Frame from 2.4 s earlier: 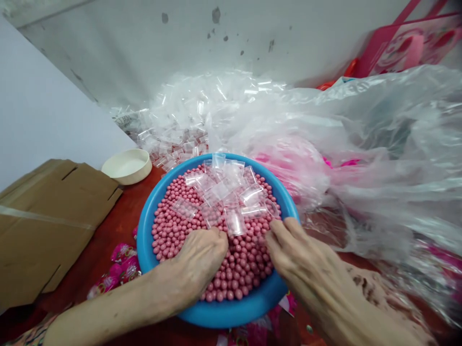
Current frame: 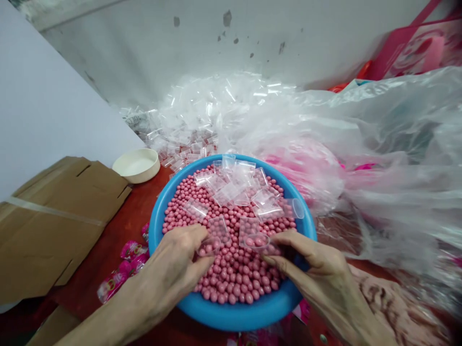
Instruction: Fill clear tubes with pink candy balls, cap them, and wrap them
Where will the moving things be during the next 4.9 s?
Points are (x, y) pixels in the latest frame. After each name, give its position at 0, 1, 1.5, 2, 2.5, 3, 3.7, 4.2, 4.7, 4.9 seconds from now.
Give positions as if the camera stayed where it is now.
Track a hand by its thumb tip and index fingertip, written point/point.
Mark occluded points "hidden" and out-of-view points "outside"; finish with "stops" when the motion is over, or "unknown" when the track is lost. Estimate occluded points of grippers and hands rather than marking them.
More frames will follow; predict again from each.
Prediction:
clear plastic tube: (254, 235) (248, 243) (235, 247) (235, 248) (235, 249) (218, 246) (179, 192) stops
clear plastic tube: (195, 209) (195, 209) (195, 209) (195, 209) (195, 209) (195, 209) (195, 209) (201, 213) (209, 226) (213, 232)
clear plastic tube: hidden (247, 227) (247, 227) (247, 227) (253, 228) (253, 230) (234, 225) (221, 240) (241, 239) (249, 239)
left hand: (210, 248)/(203, 256) (197, 203)/(194, 190) (239, 252)/(239, 250) (199, 264)/(226, 254) (232, 253)/(234, 259) (221, 253)/(221, 250) (181, 195)/(181, 190) (202, 213)/(208, 213) (186, 252)/(216, 234) (206, 243)/(213, 247)
right hand: (271, 248)/(269, 245) (254, 253)/(256, 247) (245, 260)/(238, 243) (258, 258)/(249, 247) (264, 253)/(259, 240) (262, 254)/(254, 241) (244, 232)/(239, 235) (231, 238)/(233, 248) unknown

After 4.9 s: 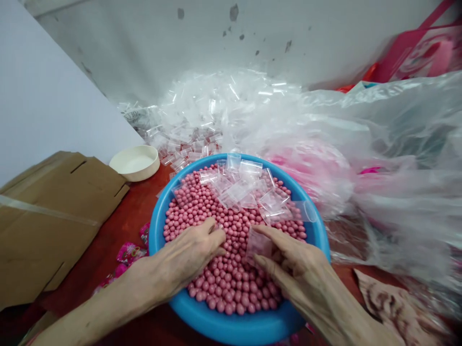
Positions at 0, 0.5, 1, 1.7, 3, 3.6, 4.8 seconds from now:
clear plastic tube: (218, 236) (230, 255) (220, 246) (240, 235) (250, 231) (235, 243) (239, 241)
clear plastic tube: (259, 244) (263, 245) (255, 258) (260, 247) (262, 253) (263, 254) (290, 255)
left hand: (212, 248)/(218, 252) (218, 246)/(222, 252) (189, 259)/(222, 247) (239, 245)/(244, 246) (240, 238)/(252, 234) (227, 247)/(223, 248) (237, 248)/(240, 252)
right hand: (264, 249)/(250, 228) (278, 258)/(259, 233) (276, 259)/(255, 259) (269, 243)/(264, 256) (275, 255)/(267, 267) (271, 256)/(266, 267) (285, 259)/(283, 247)

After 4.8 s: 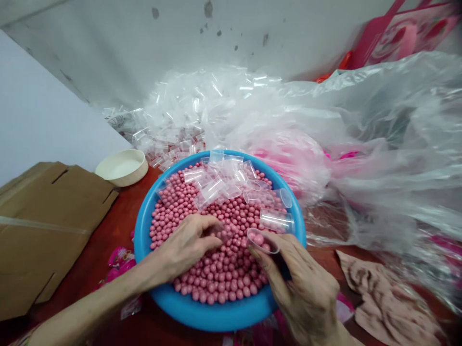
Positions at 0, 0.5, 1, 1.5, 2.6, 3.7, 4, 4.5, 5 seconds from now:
clear plastic tube: (219, 234) (227, 232) (215, 242) (186, 223) (149, 208) (155, 202) stops
clear plastic tube: (262, 241) (265, 241) (261, 242) (260, 243) (262, 243) (212, 241) (204, 241) (155, 217) (157, 218)
clear plastic tube: (210, 194) (210, 194) (210, 194) (210, 194) (210, 194) (210, 194) (210, 194) (206, 229) (201, 241)
left hand: (220, 241)/(222, 245) (229, 243)/(234, 240) (221, 252)/(222, 240) (200, 232)/(194, 213) (161, 212)/(152, 198) (217, 249)/(219, 239) (203, 246)/(201, 232) (159, 219)/(155, 211) (204, 242)/(203, 230)
right hand: (259, 246)/(259, 235) (260, 245)/(259, 236) (257, 247)/(257, 238) (255, 248)/(256, 238) (255, 250)/(257, 239) (238, 259)/(235, 235) (243, 256)/(236, 241) (235, 234)/(224, 234) (220, 243)/(221, 253)

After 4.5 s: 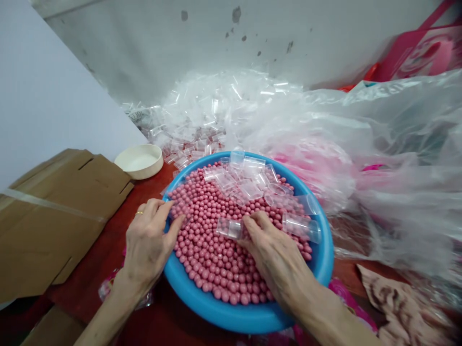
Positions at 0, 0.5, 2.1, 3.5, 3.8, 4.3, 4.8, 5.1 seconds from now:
clear plastic tube: (230, 228) (232, 238) hidden (266, 232) (259, 225) (230, 239) (220, 244) (216, 248)
clear plastic tube: hidden hidden (252, 235) (347, 262) (288, 265) (263, 254) stops
left hand: (183, 213)/(178, 205) (230, 241)/(229, 229) (224, 235)/(227, 245) (261, 245)/(259, 234) (262, 239)/(253, 228) (234, 248)/(226, 233) (222, 254)/(217, 239) (215, 254)/(210, 241)
right hand: (256, 236)/(244, 235) (244, 244)/(246, 254) (269, 243)/(259, 248) (354, 262)/(328, 244) (319, 269)/(284, 258) (271, 258)/(261, 238) (282, 257)/(262, 247) (274, 256)/(263, 240)

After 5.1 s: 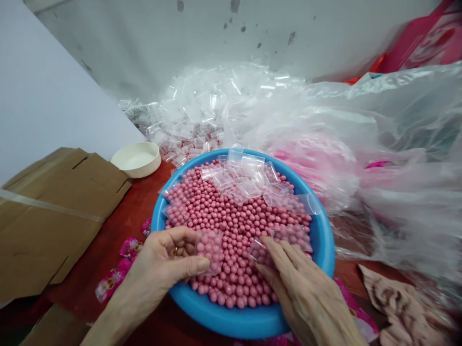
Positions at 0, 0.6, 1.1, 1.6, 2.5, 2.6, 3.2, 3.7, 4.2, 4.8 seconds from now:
clear plastic tube: (209, 251) (176, 222) (180, 227) (176, 218) stops
clear plastic tube: (261, 253) (240, 246) (226, 242) (234, 243) (221, 243) (221, 249) (220, 256) (215, 263) (219, 265) (218, 268)
left hand: (210, 257)/(204, 243) (182, 228)/(170, 215) (181, 230)/(174, 220) (177, 220)/(170, 211) (173, 223)/(164, 215) (170, 226)/(162, 217) (214, 261)/(214, 239) (216, 267)/(214, 232) (214, 266)/(215, 233) (214, 266)/(218, 240)
right hand: (271, 259)/(261, 241) (245, 252)/(232, 257) (230, 248)/(229, 252) (227, 249)/(229, 249) (224, 251)/(224, 253) (222, 252)/(224, 255) (228, 264)/(214, 240) (218, 266)/(202, 253) (234, 262)/(239, 270) (232, 268)/(236, 275)

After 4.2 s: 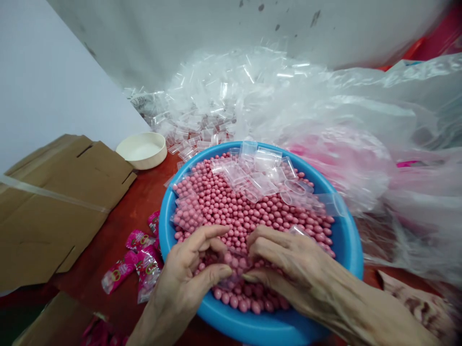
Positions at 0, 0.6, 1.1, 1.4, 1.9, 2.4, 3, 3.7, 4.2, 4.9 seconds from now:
clear plastic tube: (234, 266) (233, 270) (231, 273) (234, 269) (235, 270) (233, 260) (229, 251) (184, 237) (184, 225) (184, 227)
clear plastic tube: (303, 237) (303, 237) (303, 237) (303, 237) (303, 237) (303, 237) (303, 237) (303, 237) (302, 242) (310, 267)
left hand: (229, 267)/(230, 232) (228, 267)/(234, 240) (226, 268)/(236, 243) (225, 263)/(239, 242) (228, 266)/(245, 250) (226, 252)/(229, 236) (222, 259)/(218, 231) (174, 245)/(181, 241) (174, 237)/(172, 222) (258, 264)/(267, 266)
right hand: (251, 264)/(256, 273) (249, 271)/(254, 279) (245, 283)/(243, 283) (264, 272)/(263, 270) (248, 286)/(246, 289) (256, 273)/(263, 272) (242, 260)/(237, 247) (250, 246)/(236, 242) (303, 247)/(297, 253) (315, 263)/(302, 275)

